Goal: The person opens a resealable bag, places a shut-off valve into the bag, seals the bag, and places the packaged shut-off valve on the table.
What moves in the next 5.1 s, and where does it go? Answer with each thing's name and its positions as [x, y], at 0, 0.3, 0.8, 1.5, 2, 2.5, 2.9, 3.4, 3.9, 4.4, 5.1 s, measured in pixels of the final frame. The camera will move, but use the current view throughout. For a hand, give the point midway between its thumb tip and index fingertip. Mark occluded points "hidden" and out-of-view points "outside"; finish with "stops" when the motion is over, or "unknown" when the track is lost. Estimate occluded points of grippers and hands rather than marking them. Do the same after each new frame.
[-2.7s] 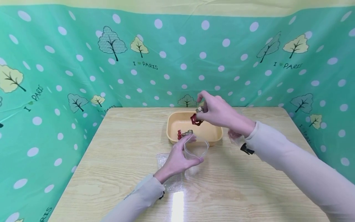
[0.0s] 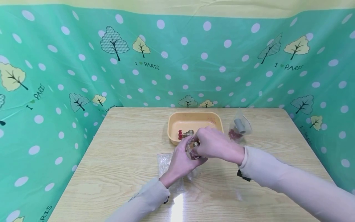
brass shut-off valve with red handwheel: [194, 147] [194, 148] [193, 150] [191, 152] [190, 153] [189, 153] [190, 154] [191, 159] [192, 160] [192, 164] [193, 162]
left hand: [200, 148] [201, 148] [198, 153] [201, 150] [196, 150] [195, 151] [197, 152] [191, 158] [188, 162] [188, 154] [184, 150]
right hand: [197, 152] [195, 153] [196, 153] [194, 152] [193, 154] [192, 156] [192, 155] [197, 166] [200, 171] [210, 157] [212, 151]

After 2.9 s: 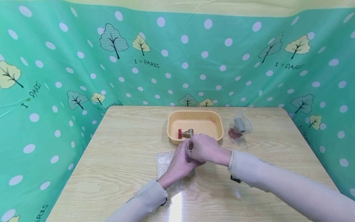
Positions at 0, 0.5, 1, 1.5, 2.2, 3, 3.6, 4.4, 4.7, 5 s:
brass shut-off valve with red handwheel: [190, 154] [191, 158] [192, 159] [192, 163] [194, 162] [201, 160] stops
clear resealable plastic bag: [191, 162] [193, 159] [194, 160] [195, 159] [195, 157] [201, 157] [199, 158] stops
left hand: [197, 152] [192, 157] [188, 161] [188, 153] [184, 149] [186, 150] stops
right hand: [192, 155] [197, 165] [201, 170] [210, 157] [212, 151] [217, 146] [194, 149] stops

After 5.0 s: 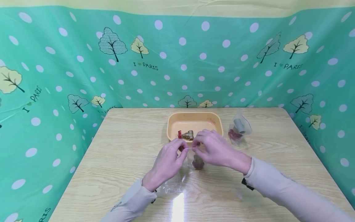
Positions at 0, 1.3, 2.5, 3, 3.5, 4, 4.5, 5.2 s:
right hand: [192, 150] [200, 151] [204, 150] [206, 150] [209, 149] [210, 150] [202, 151] [197, 150]

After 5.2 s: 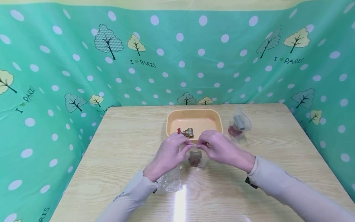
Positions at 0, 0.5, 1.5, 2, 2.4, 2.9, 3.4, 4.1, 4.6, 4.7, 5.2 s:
brass shut-off valve with red handwheel: [195, 158] [195, 158] [196, 158] [196, 159] [198, 160] [206, 157] [215, 156] [230, 156] [242, 156] [244, 156] [251, 155]
clear resealable plastic bag: [196, 156] [195, 156] [196, 156] [196, 156] [197, 157] [206, 153] [216, 151] [232, 152] [244, 151] [245, 151] [253, 150]
left hand: [190, 147] [184, 147] [181, 148] [180, 149] [177, 148] [177, 148] stops
right hand: [197, 149] [201, 148] [199, 148] [197, 149] [199, 150] [210, 147] [221, 145] [239, 146] [254, 146] [256, 146] [266, 145]

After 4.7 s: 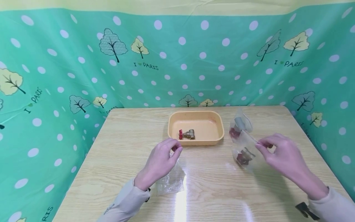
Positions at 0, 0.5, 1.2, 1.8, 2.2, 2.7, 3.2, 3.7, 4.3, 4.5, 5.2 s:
brass shut-off valve with red handwheel: [245, 157] [252, 156] [259, 151] [256, 141] [253, 135] [251, 130] stops
clear resealable plastic bag: [246, 152] [254, 151] [261, 145] [258, 135] [256, 128] [253, 123] [253, 124] [254, 124] [256, 125] stops
clear resealable plastic bag: [170, 176] [170, 176] [170, 176] [170, 176] [170, 176] [170, 176] [170, 176] [170, 176] [170, 174] [173, 174] [179, 175]
left hand: [179, 151] [179, 151] [179, 151] [178, 152] [178, 151] [179, 152] [179, 153] [176, 157] [168, 171] [172, 172] [180, 178]
right hand: [257, 147] [266, 146] [274, 141] [271, 129] [266, 122] [261, 118] [261, 119] [264, 116] [246, 133] [232, 147] [218, 166]

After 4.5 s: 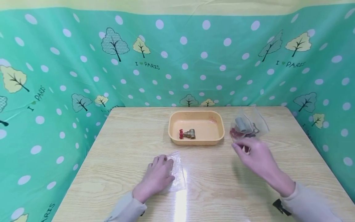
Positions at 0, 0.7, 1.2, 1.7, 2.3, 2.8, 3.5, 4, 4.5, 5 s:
clear resealable plastic bag: [172, 173] [179, 174] [187, 176] [193, 177] [195, 178] [198, 177] [201, 164] [200, 158] [197, 157] [196, 155]
left hand: [172, 171] [180, 177] [189, 180] [195, 183] [196, 183] [198, 180] [202, 157] [203, 154] [199, 155] [198, 154]
right hand: [232, 147] [218, 166] [213, 168] [205, 162] [203, 160] [206, 164] [207, 157] [202, 157] [199, 156] [198, 156]

